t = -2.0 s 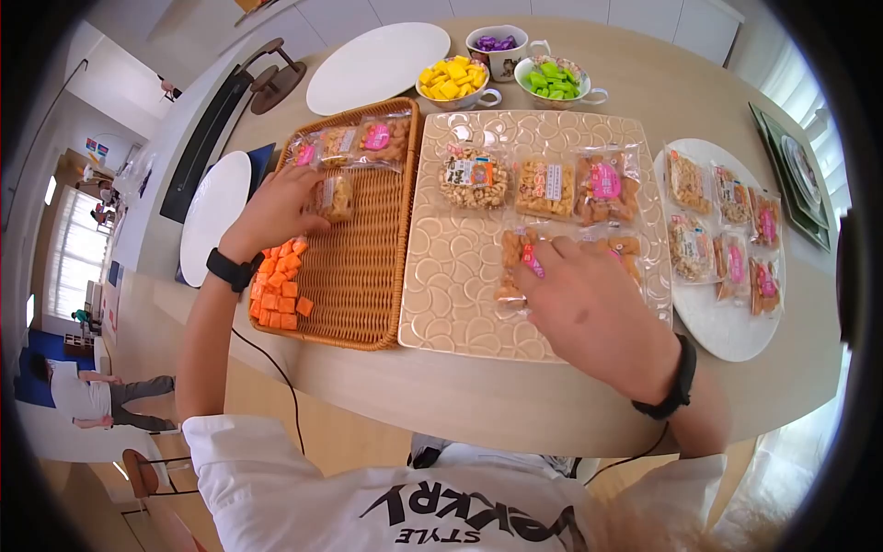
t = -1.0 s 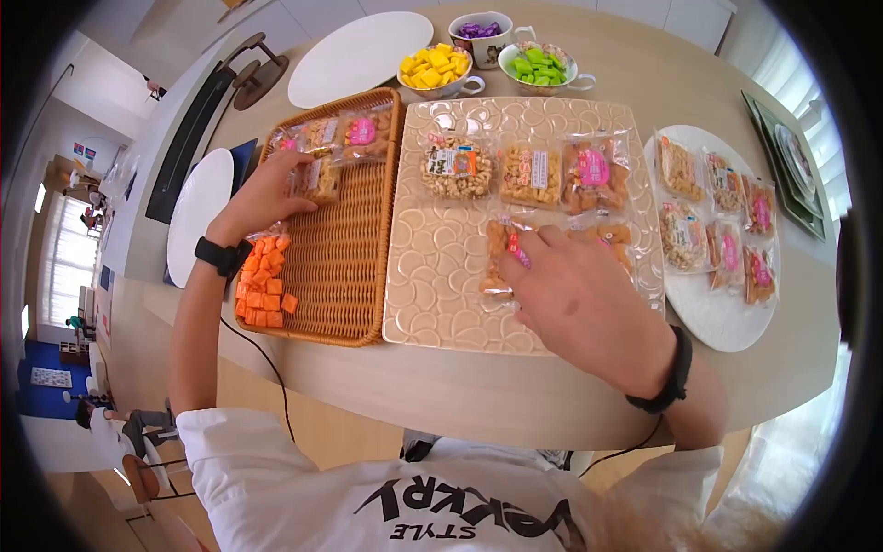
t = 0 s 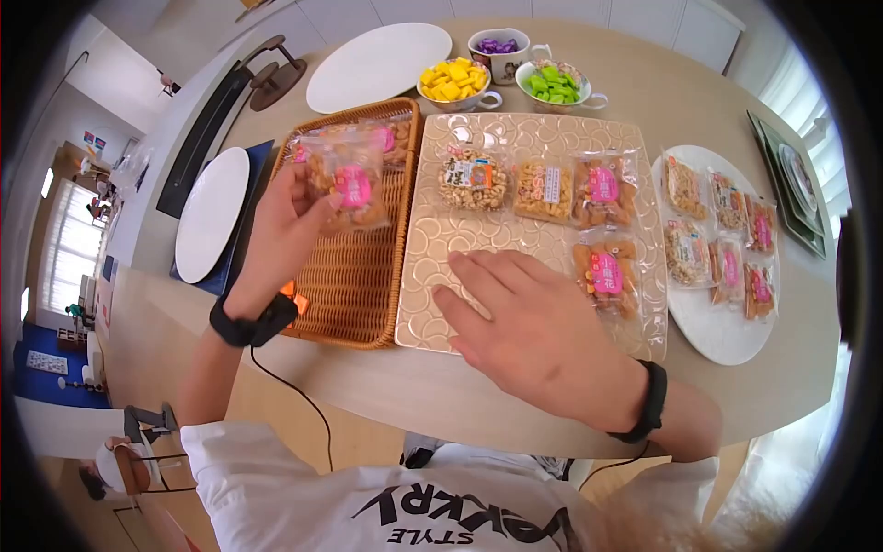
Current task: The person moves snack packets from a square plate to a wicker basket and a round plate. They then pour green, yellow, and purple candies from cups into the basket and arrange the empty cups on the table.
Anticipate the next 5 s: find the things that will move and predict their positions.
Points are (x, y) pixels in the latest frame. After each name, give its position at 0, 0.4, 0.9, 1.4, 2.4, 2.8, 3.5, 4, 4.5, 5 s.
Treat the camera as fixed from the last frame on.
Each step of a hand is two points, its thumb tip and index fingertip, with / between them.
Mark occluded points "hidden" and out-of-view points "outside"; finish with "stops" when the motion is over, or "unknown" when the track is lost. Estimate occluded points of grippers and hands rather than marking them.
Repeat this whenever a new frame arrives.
brown snack packet with pink label: (346, 184) (370, 207) stops
puffed grain snack packet: (472, 181) (472, 181) (472, 181) (472, 181) (477, 186) (300, 133) (299, 136) (309, 137) (298, 143) (298, 143)
brown snack packet with pink label: (606, 273) (606, 273) (606, 273) (606, 273) hidden hidden (589, 270) (585, 277) (544, 299) (474, 271)
left hand: (335, 196)/(329, 166) (356, 211)/(344, 180) (382, 234)/(374, 178) (386, 185)/(383, 142) (467, 220)/(485, 147) (303, 160)/(300, 103) (307, 153)/(303, 116) (320, 148)/(309, 122) (362, 164)/(361, 160) (387, 365)/(379, 315)
right hand: (479, 333)/(462, 293) (478, 347)/(479, 324) (476, 358)/(484, 345) (480, 361)/(487, 344) (546, 308)/(566, 286) (565, 298)/(579, 286) (582, 296)/(589, 261) (597, 293)/(588, 262) (568, 325)/(559, 282) (519, 302)/(487, 212)

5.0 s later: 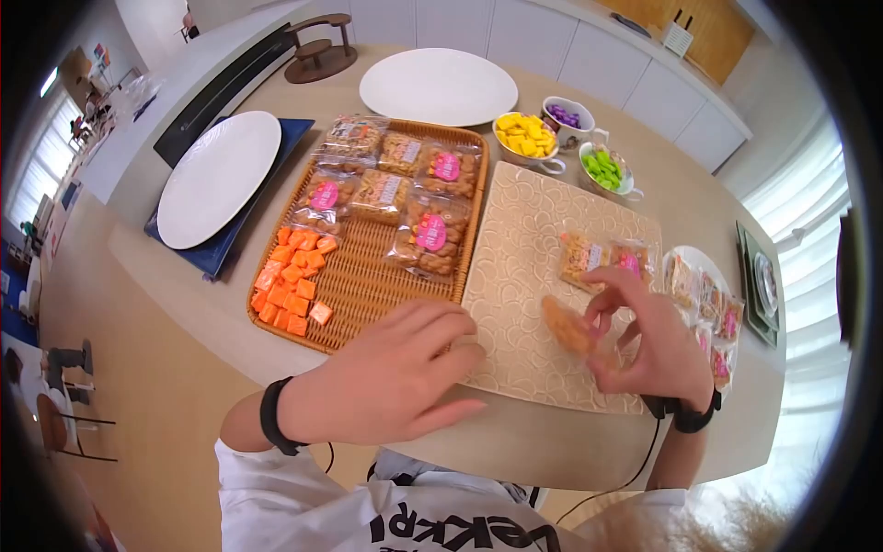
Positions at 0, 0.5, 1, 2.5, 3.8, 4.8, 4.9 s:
brown snack packet with pink label: (571, 328) (436, 146) (393, 147) (406, 144) stops
yellow snack packet with white label: (584, 259) (584, 259) (584, 259) (584, 259) (462, 152) stops
brown snack packet with pink label: (629, 266) hidden hidden (633, 276) (628, 285) (605, 324) (601, 321)
left hand: (470, 401)/(477, 353) (455, 362)/(449, 315) (458, 368)/(450, 330) (489, 351)/(516, 285) (442, 174)/(471, 133) (561, 342)/(597, 290) (554, 341)/(587, 296)
right hand: (596, 358)/(588, 282) (460, 159)/(451, 129) (396, 161)/(397, 129) (642, 290)/(642, 255) (640, 299)/(631, 275) (602, 345)/(610, 304) (597, 342)/(602, 299)

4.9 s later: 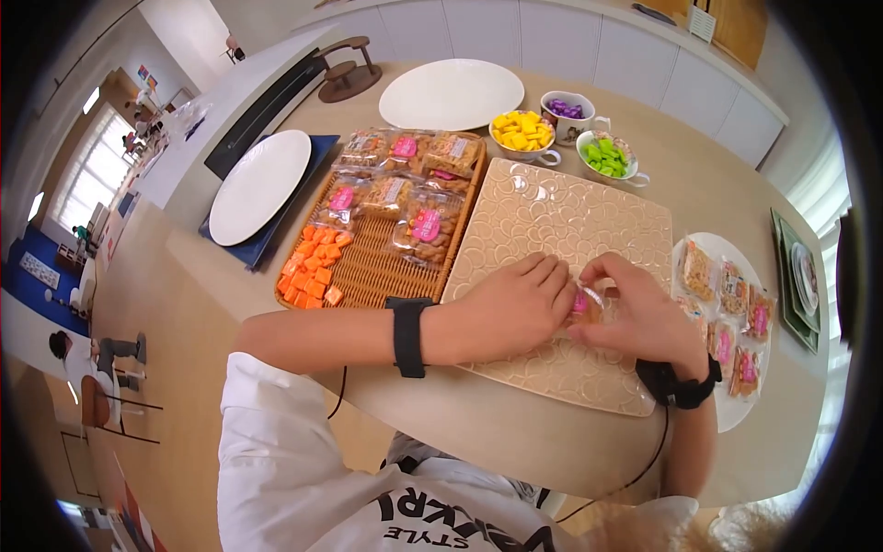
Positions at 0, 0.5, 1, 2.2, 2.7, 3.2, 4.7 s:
brown snack packet with pink label: (582, 305) (341, 178) stops
yellow snack packet with white label: (698, 270) (698, 270) (698, 270) (698, 270) (690, 263) (731, 209) (705, 220)
puffed grain snack packet: hidden hidden hidden (688, 328) (698, 338) hidden (395, 193)
left hand: (539, 327)/(571, 280) (314, 189)/(334, 162) (350, 213)/(348, 170) (406, 192)/(394, 132) (668, 359)/(683, 321) (676, 352)/(706, 313) (369, 219)/(397, 177)
right hand: (577, 327)/(587, 283) (589, 274)/(598, 244) (584, 286)/(596, 247) (732, 273)/(741, 243) (686, 286)/(691, 237) (719, 227)/(745, 185) (702, 230)/(728, 179)

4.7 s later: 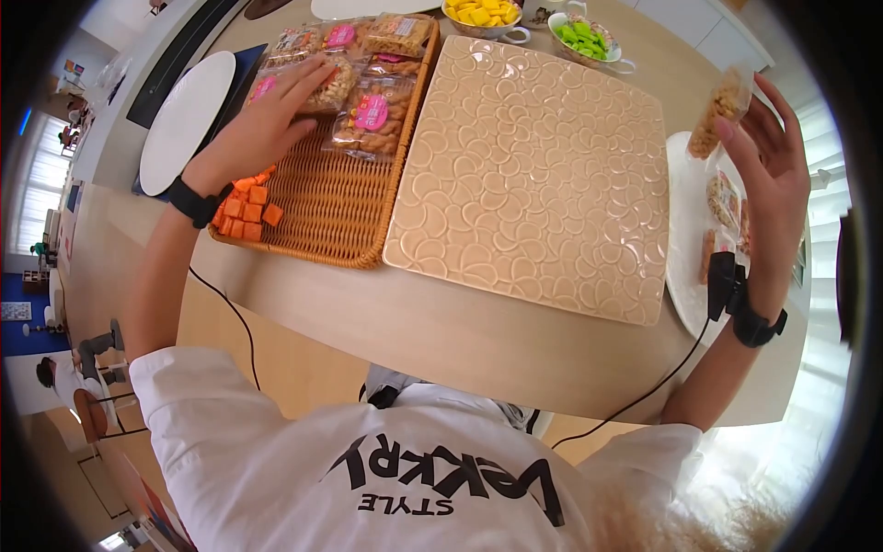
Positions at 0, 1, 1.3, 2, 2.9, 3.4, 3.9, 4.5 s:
yellow snack packet with white label: (720, 113) (364, 76) (374, 84) (363, 78) (378, 85) stops
puffed grain snack packet: (331, 86) (323, 81) (319, 87) (320, 85) (308, 86) stops
puffed grain snack packet: (724, 200) (724, 200) (724, 200) (724, 200) (724, 200) (724, 200) (728, 210) outside
brown snack packet with pink label: (712, 254) (712, 254) (712, 254) (712, 254) (712, 254) (712, 254) (710, 291) (707, 300)
left hand: (303, 120)/(331, 65) (293, 134)/(290, 71) (293, 134)/(300, 71) (294, 125)/(304, 64) (279, 126)/(285, 59) (579, 263)/(633, 211) (711, 233)/(729, 185) (425, 13)/outside
right hand: (722, 122)/(744, 78) (359, 104)/(360, 50) (381, 110)/(374, 61) (379, 109)/(359, 56) (518, 141)/(523, 77) (733, 275)/(736, 238) (697, 326)/(718, 291) (685, 336)/(714, 279)

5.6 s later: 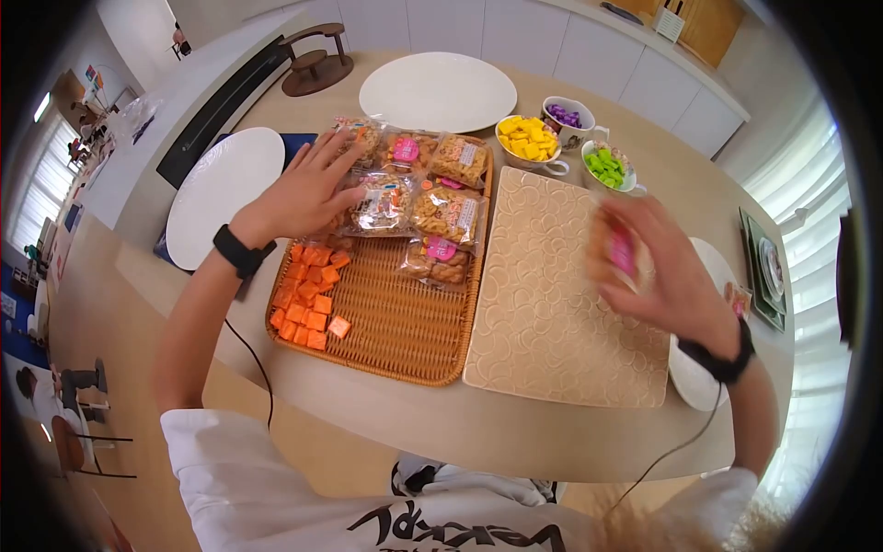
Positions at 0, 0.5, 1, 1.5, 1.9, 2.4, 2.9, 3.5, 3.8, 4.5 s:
brown snack packet with pink label: (617, 250) (389, 138) (395, 137) (405, 142) stops
brown snack packet with pink label: (731, 358) (731, 358) (731, 358) (727, 359) (724, 359) (726, 359) (728, 360) (331, 192) (330, 192) hidden
brown snack packet with pink label: (738, 299) (738, 299) (738, 299) (738, 299) (738, 299) (723, 315) (725, 341) (655, 238) (511, 171) hidden
left hand: (356, 194)/(360, 143) (370, 189)/(356, 133) (370, 190)/(356, 134) (473, 305)/(516, 234) (668, 380)/(697, 351) (676, 370)/(699, 344) (702, 370)/(740, 333) (319, 220)/(344, 151) (337, 222)/(345, 155) (374, 188)/(360, 133)
right hand: (604, 279)/(610, 209) (368, 177)/(387, 125) (366, 163)/(388, 124) (721, 321)/(720, 294) (729, 358)/(727, 346) (717, 344)/(725, 292) (714, 355)/(717, 314) (656, 262)/(645, 197) (517, 201)/(498, 130) unknown

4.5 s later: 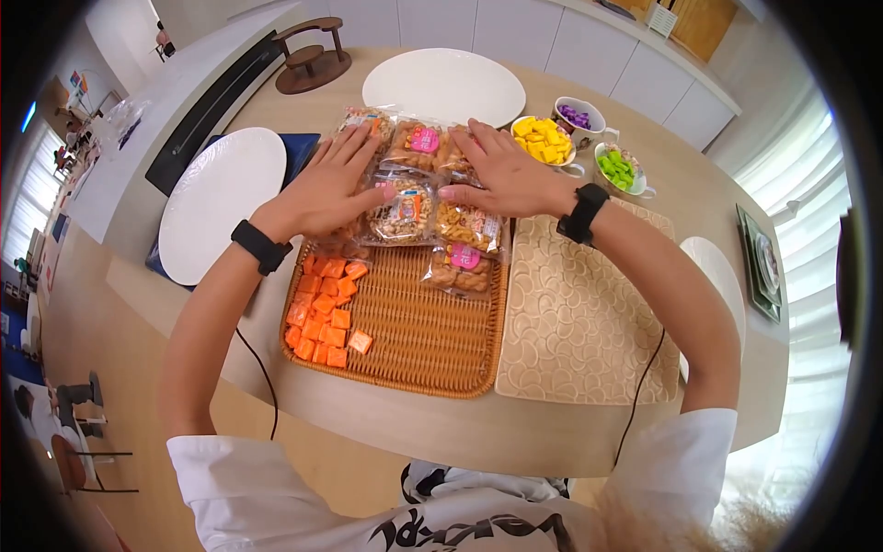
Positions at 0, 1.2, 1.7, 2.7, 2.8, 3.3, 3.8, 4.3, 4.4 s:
floral teacup of green candies: (618, 170) (618, 170) (618, 170) (618, 170) (618, 170) (618, 170) (617, 171) (652, 158) (650, 164)
left hand: (392, 193)/(372, 133) (376, 162)/(366, 128) (375, 351)/(380, 332) (318, 306)/(314, 288) (312, 302)/(318, 283) (298, 308)/(306, 290) (311, 285)/(299, 282) (319, 324)/(313, 293) (332, 336)/(332, 301)

